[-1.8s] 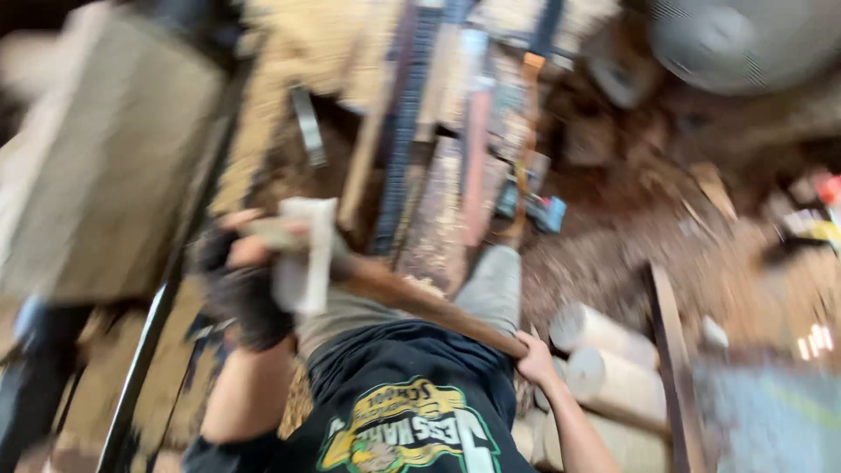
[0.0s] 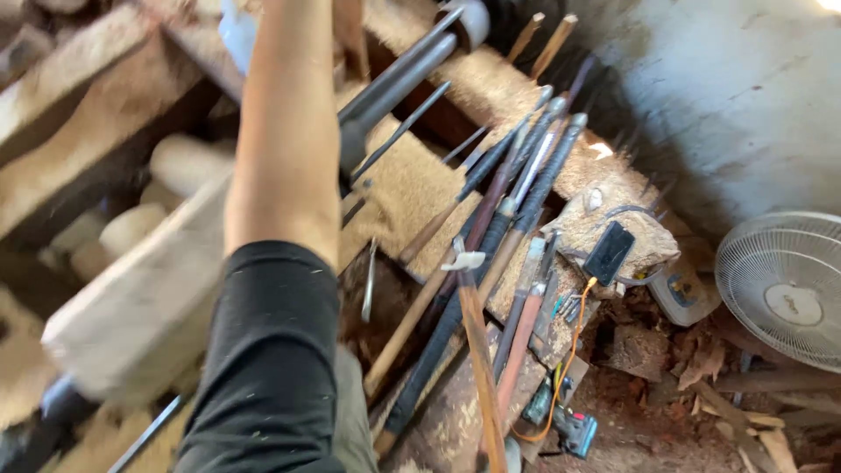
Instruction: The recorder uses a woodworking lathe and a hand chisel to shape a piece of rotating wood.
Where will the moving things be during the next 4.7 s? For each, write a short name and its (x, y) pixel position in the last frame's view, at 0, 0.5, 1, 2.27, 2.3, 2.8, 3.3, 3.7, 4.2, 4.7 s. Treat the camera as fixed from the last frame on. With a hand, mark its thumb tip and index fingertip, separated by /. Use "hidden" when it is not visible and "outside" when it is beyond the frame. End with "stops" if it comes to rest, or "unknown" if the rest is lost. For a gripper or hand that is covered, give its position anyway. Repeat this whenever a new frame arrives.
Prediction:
long wooden-handled chisel with white guard: hidden (431, 422) (423, 447) (398, 458) (398, 459) (389, 472) (403, 463) (394, 468) stops
left hand: (457, 195)/(447, 159) (359, 319)/(367, 313) (279, 327)/(289, 333) (236, 346)/(251, 346) (236, 347)/(251, 346) (239, 357)/(247, 361) (238, 358)/(251, 358) (228, 363)/(238, 364) (233, 359)/(243, 360) (240, 350)/(252, 350)

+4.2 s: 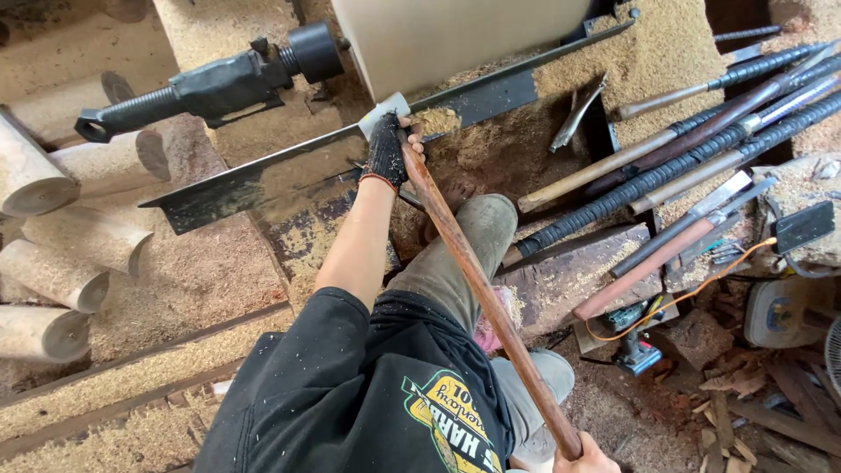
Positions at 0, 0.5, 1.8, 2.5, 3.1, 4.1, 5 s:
long wooden-handled chisel with white guard: (481, 286) (486, 287) (517, 279) (532, 277) (546, 268) (565, 263) (578, 256)
left hand: (407, 120)/(414, 126) (416, 115)/(424, 123) (434, 111)/(437, 117) (469, 108)/(478, 112) (481, 99)/(487, 105) (512, 95)/(520, 99) (531, 86)/(539, 92)
right hand: (561, 440)/(572, 436) (559, 445)/(571, 449) (559, 369)/(576, 377) (572, 369)/(578, 378) (588, 363)/(596, 372) (605, 361)/(610, 367) (611, 354)/(617, 359)

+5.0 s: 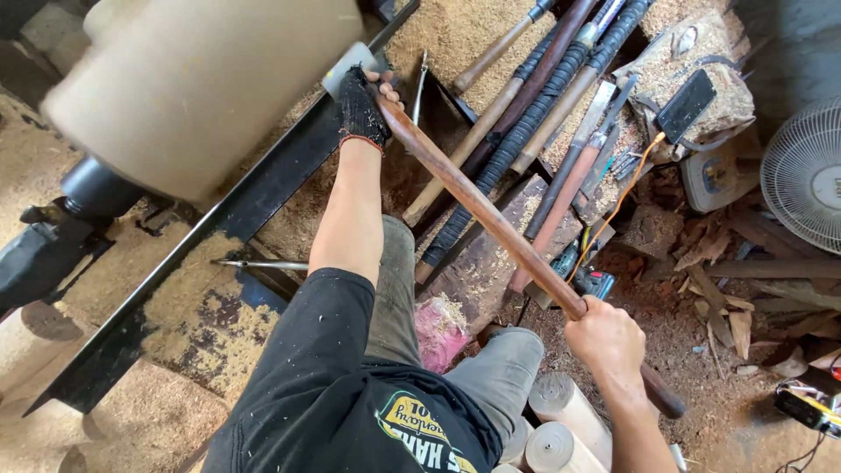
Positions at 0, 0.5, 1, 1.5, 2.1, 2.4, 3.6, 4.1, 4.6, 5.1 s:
long wooden-handled chisel with white guard: (499, 227) (506, 223) (509, 219) (514, 224) (510, 230) (509, 234) (480, 234) (473, 242) (471, 246) (489, 241)
left hand: (373, 74)/(385, 74) (382, 63)/(386, 69) (388, 50)/(392, 57) (384, 60)/(391, 65) (369, 72)/(376, 78) (361, 81)/(368, 84) (315, 94)/(333, 101) (301, 109)/(314, 115) (305, 121)/(311, 129) (314, 101)/(329, 106)
right hand: (569, 308)/(579, 306) (575, 312)/(580, 307) (581, 312)/(583, 306) (587, 315)/(592, 311) (585, 313)/(594, 310) (589, 315)/(597, 313) (583, 324)/(584, 314) (576, 324)/(575, 316) (572, 329)/(576, 317) (570, 316)/(574, 317)

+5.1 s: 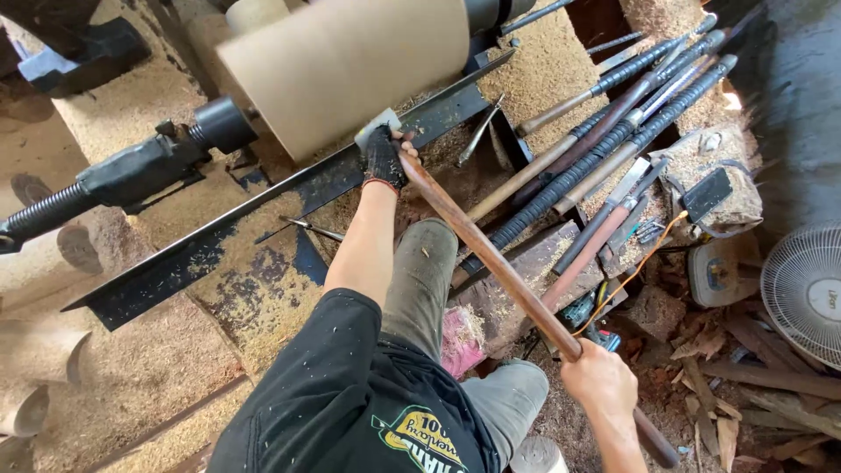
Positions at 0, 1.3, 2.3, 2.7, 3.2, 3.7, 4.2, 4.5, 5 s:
long wooden-handled chisel with white guard: (505, 272) (480, 283) (464, 294) (457, 299) (451, 299) (447, 297) (448, 297) (452, 295) (461, 293)
left hand: (385, 128)/(396, 134) (374, 149)/(380, 154) (343, 162)/(353, 169) (341, 171)/(348, 173) (334, 176)/(348, 173) (314, 175)/(324, 182) (327, 177)/(339, 174) (334, 174)/(347, 172) (340, 167)/(346, 172)
right hand: (567, 352)/(571, 357) (549, 372)/(563, 372) (535, 376)/(547, 377) (530, 377)/(542, 377) (524, 372)/(537, 375) (521, 370)/(536, 372) (525, 369)/(538, 369) (528, 370)/(543, 374) (535, 369)/(548, 371)

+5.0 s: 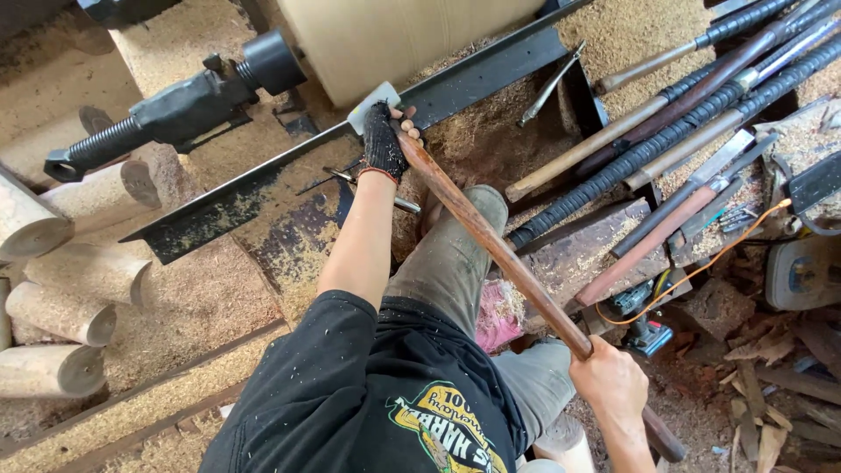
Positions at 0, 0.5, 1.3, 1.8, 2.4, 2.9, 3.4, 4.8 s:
long wooden-handled chisel with white guard: (505, 259) (515, 256) (529, 247) (533, 242) (541, 240) (548, 235) (550, 229) (562, 219)
left hand: (387, 109)/(393, 114) (403, 101)/(409, 109) (433, 89)/(440, 95) (449, 87)/(461, 89) (457, 79)/(460, 87) (467, 73)/(471, 80) (481, 75)/(494, 76) (503, 67)/(509, 69)
right hand: (574, 346)/(588, 349) (582, 345)/(597, 351) (597, 344)/(604, 349) (598, 343)/(606, 349) (602, 342)/(606, 342) (608, 342)/(615, 348) (608, 342)/(614, 348) (620, 343)/(624, 350)

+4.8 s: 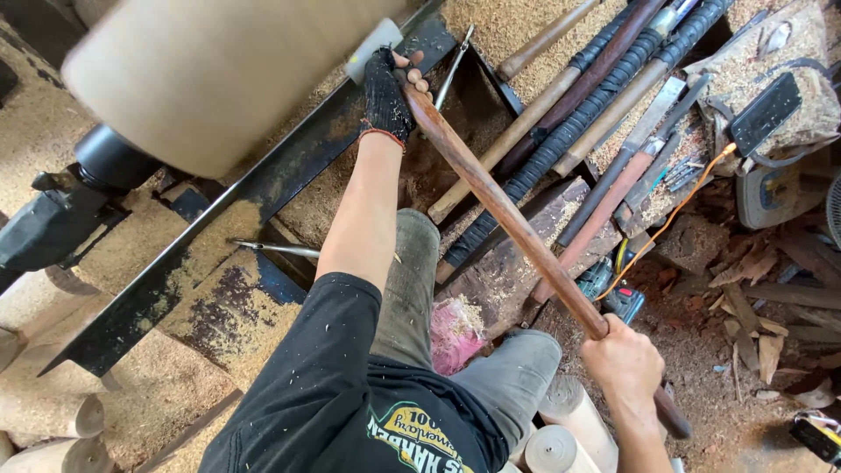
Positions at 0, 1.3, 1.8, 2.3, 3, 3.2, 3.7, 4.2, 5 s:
long wooden-handled chisel with white guard: (509, 217) (519, 209) (522, 210) (526, 205) (525, 210) (520, 205) stops
left hand: (401, 60)/(409, 60) (409, 41)/(414, 54) (413, 45)/(416, 57) (423, 35)/(424, 46) (411, 39)/(422, 54) (423, 33)/(425, 49) (423, 29)/(428, 44) (428, 28)/(433, 45) (422, 32)/(429, 46)
right hand: (596, 330)/(602, 333) (601, 324)/(608, 326) (601, 324)/(605, 326) (606, 323)/(610, 326) (602, 327)/(609, 328) (597, 328)/(600, 330) (604, 339)/(600, 343) (577, 336)/(577, 348) (595, 338)/(594, 339)

